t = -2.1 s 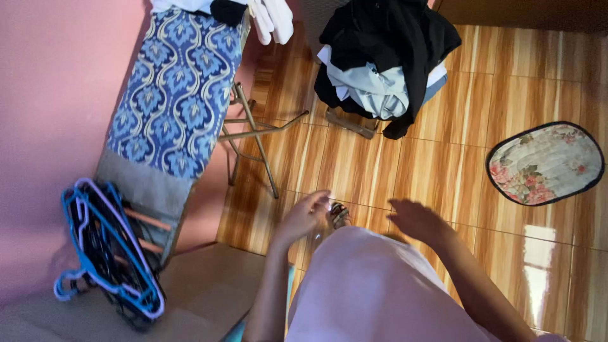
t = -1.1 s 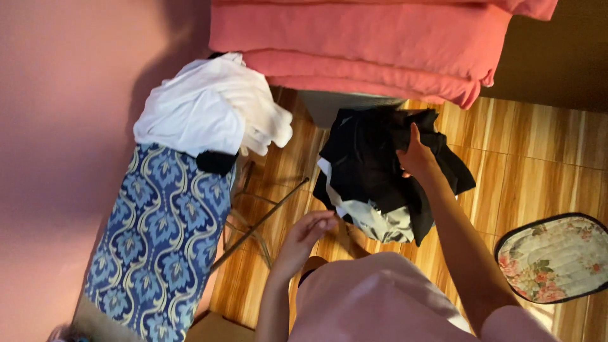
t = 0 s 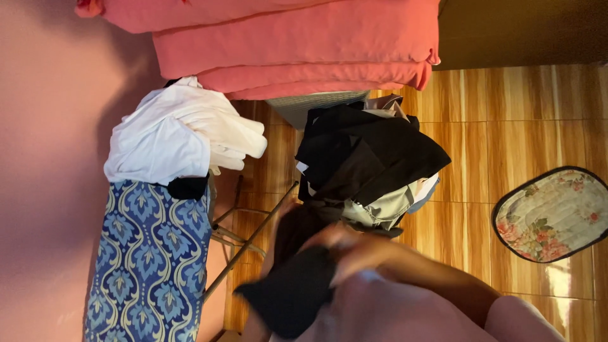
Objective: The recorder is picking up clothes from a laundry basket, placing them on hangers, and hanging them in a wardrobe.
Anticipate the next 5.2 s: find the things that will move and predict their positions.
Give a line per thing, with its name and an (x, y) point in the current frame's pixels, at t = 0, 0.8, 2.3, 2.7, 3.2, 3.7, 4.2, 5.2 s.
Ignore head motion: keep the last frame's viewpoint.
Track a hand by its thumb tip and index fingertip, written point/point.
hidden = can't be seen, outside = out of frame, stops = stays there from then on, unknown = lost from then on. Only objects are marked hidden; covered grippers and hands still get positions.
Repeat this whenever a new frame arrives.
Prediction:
black button-up shirt: (296, 271) (327, 219) (256, 266) (241, 255) (251, 249) (229, 308) (223, 327) (246, 262)
left hand: (290, 213)/(287, 198) (290, 188)/(291, 175) (238, 262)/(228, 250) (204, 282)/(187, 269) (213, 283)/(200, 267) outside/(186, 339) outside outside
right hand: (344, 260)/(317, 248) (393, 223)/(360, 178) (248, 271)/(234, 237) (260, 228)/(245, 224) (246, 247)/(227, 232) (223, 260)/(218, 284) (201, 322)/(199, 309) (235, 242)/(217, 242)

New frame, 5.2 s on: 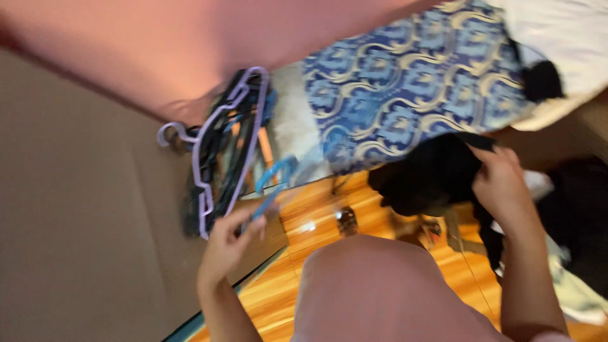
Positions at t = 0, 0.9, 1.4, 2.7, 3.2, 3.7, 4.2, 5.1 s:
black button-up shirt: (429, 176) (463, 172) (489, 166) (530, 202) (526, 200) (555, 230) (596, 248) (531, 228)
blue plastic hanger: (266, 195) (431, 204) (433, 208) outside outside outside outside outside
left hand: (263, 221)/(267, 209) (393, 223)/(392, 221) (388, 229)/(393, 228) (449, 133)/(456, 124) (422, 120)/(425, 115) (478, 186)/(503, 172) (530, 234)/(526, 207) (414, 157)/(424, 146)
right hand: (482, 167)/(469, 144) (454, 209)/(437, 164) (475, 200)/(466, 169) outside outside outside outside (607, 234)/outside

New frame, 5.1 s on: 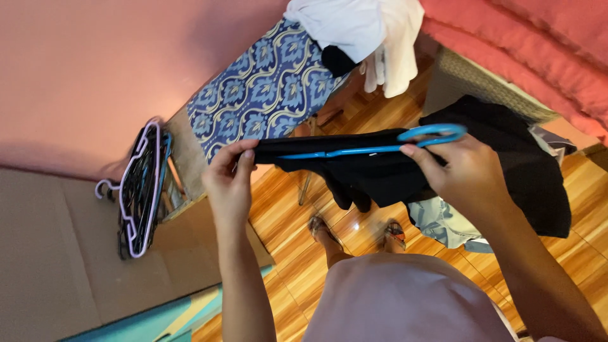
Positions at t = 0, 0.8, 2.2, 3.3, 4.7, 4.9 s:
black button-up shirt: (356, 169) (339, 169) (277, 151) (226, 102) (262, 111) (264, 112)
blue plastic hanger: (375, 150) (362, 142) (254, 125) (192, 40) (180, 33) (180, 33)
left hand: (252, 151)/(253, 140) (295, 178)/(291, 157) (216, 164)/(209, 155) (171, 109)/(170, 109) (240, 110)/(241, 118) (245, 115)/(242, 121)
right hand: (405, 151)/(414, 143) (364, 146)/(364, 131) (309, 124)/(305, 102) (231, 65)/(232, 54) (249, 116)/(246, 108) (248, 112)/(249, 109)

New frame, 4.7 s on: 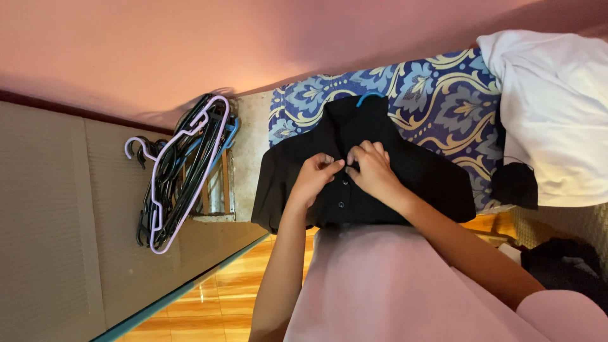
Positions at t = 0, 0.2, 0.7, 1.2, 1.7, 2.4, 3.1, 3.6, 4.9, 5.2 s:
black button-up shirt: (366, 176) (367, 177) (365, 172) (363, 173) (361, 172) (360, 172) (362, 172) (360, 176) (359, 182) (350, 205)
blue plastic hanger: (369, 101) (369, 101) (369, 101) (369, 101) (369, 101) (369, 101) (369, 101) (369, 101) (349, 122) (333, 154)
left hand: (343, 161)/(337, 164) (344, 169)/(335, 165) (341, 164)/(339, 167) (344, 167)/(335, 166) (339, 165)/(342, 160) (348, 166)/(344, 162) (345, 165)/(347, 164) (339, 165)/(343, 164) (338, 116)/(336, 104) (324, 145)/(320, 133)
right hand: (349, 171)/(350, 162) (350, 167)/(353, 162) (350, 163)/(349, 162) (349, 162)/(350, 161) (348, 162)/(350, 160) (350, 156)/(358, 164) (353, 156)/(353, 154) (355, 155)/(361, 147) (400, 155)/(408, 142) (368, 174)/(382, 154)

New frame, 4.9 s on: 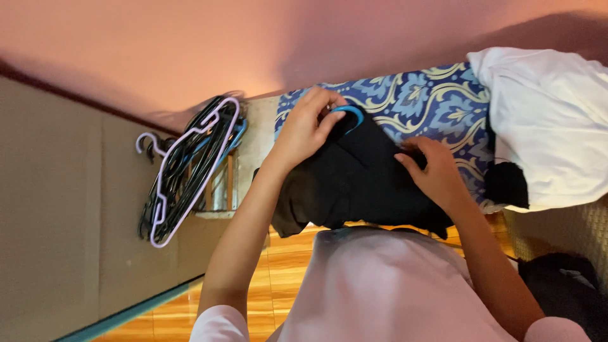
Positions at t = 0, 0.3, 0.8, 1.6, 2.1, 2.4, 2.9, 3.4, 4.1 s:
black button-up shirt: (359, 179) (349, 197) (343, 214) (262, 308) outside outside outside outside outside
blue plastic hanger: (351, 118) (338, 141) (297, 202) (168, 322) outside outside outside outside outside
left hand: (342, 114)/(341, 103) (327, 137)/(325, 126) (287, 194)/(285, 185) (146, 313)/(146, 292) outside outside outside outside outside
right hand: (399, 156)/(406, 145) (368, 170)/(381, 151) (321, 214)/(333, 201) (291, 290)/(295, 282) (269, 338)/(272, 306) (310, 304)/(311, 268) outside outside outside

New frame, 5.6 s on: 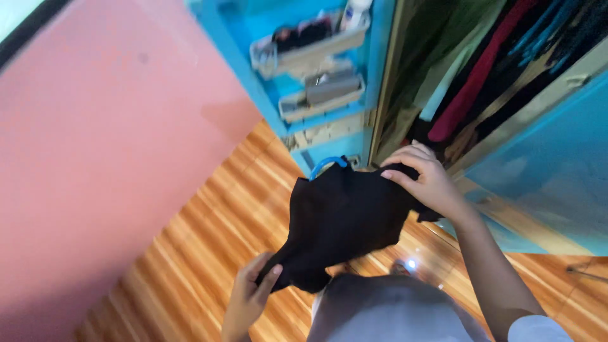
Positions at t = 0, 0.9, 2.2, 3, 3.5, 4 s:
black button-up shirt: (342, 219) (366, 67) (400, 63) hidden hidden hidden
left hand: (281, 267)/(282, 266) (358, 81)/(360, 71) (413, 101)/(416, 63) (317, 259)/(331, 264) outside outside
right hand: (385, 177)/(388, 166) (400, 108)/(408, 99) (401, 127)/(410, 109) (313, 260)/(319, 256) outside outside

